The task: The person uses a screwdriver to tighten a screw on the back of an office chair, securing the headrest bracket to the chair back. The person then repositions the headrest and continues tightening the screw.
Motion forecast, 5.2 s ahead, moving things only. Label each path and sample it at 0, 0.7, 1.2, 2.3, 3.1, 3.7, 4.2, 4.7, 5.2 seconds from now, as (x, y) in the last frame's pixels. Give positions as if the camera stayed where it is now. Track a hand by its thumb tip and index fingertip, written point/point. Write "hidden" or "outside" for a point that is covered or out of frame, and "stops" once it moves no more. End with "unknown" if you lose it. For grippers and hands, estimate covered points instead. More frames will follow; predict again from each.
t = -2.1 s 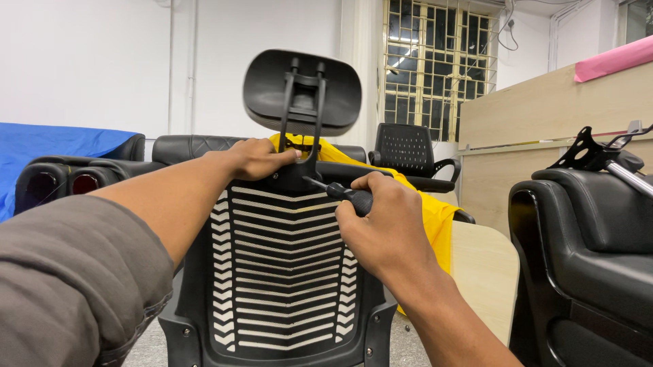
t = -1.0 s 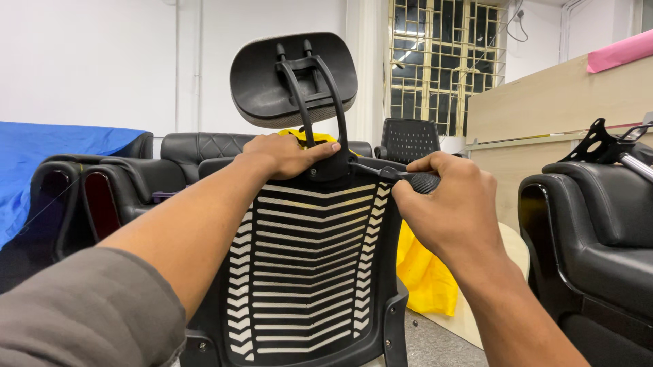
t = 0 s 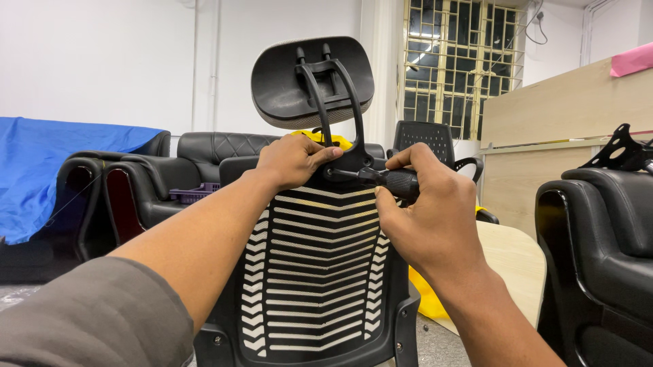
black-handled screwdriver: (386, 179) (377, 164) (367, 170) (374, 163) (373, 169) (374, 180) (365, 175) (365, 175) (369, 172)
left hand: (342, 152)/(325, 164) (330, 159)/(324, 119) (343, 178)/(350, 147) stops
right hand: (384, 186)/(391, 171) (368, 172)/(388, 150) (344, 171)/(369, 157) (363, 160)/(383, 146) (355, 166)/(381, 156) (359, 176)/(381, 165) (352, 178)/(371, 161) (360, 188)/(361, 164) (362, 183)/(371, 154)

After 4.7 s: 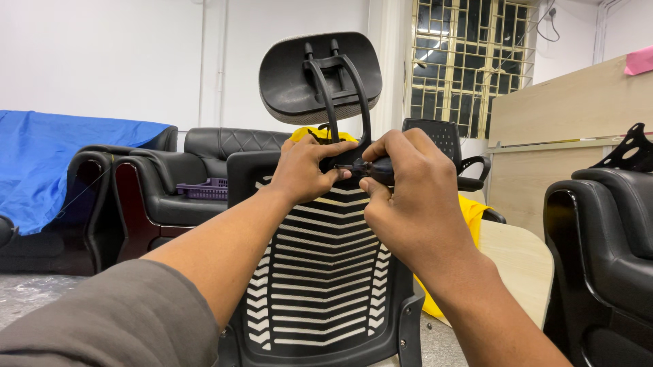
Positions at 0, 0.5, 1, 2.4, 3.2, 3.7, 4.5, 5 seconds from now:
black-handled screwdriver: (374, 169) (379, 167) (366, 164) (366, 160) (374, 154) (371, 151) (364, 152) (378, 152)
right hand: (370, 182)/(372, 158) (372, 177)/(382, 148) (350, 168)/(365, 142) (348, 167)/(372, 107) (353, 161)/(387, 127) (351, 160)/(383, 137) (364, 157)/(374, 133) (366, 154)/(398, 140)

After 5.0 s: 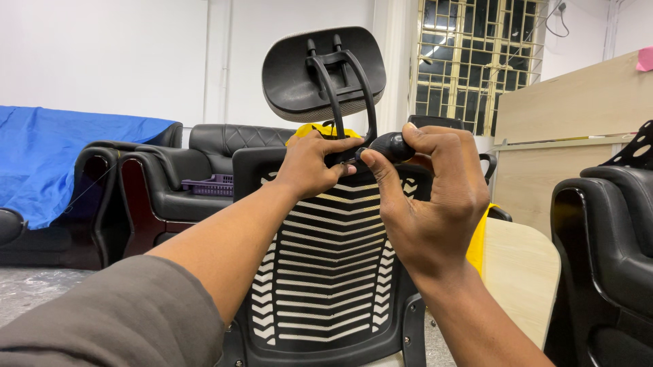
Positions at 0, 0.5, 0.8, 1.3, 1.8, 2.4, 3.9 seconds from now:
right hand: (370, 151)/(403, 136) (375, 156)/(401, 141) (378, 155)/(399, 131) (381, 165)/(394, 136) (373, 163)/(390, 129) (371, 166)/(393, 132) (371, 174)/(391, 133)

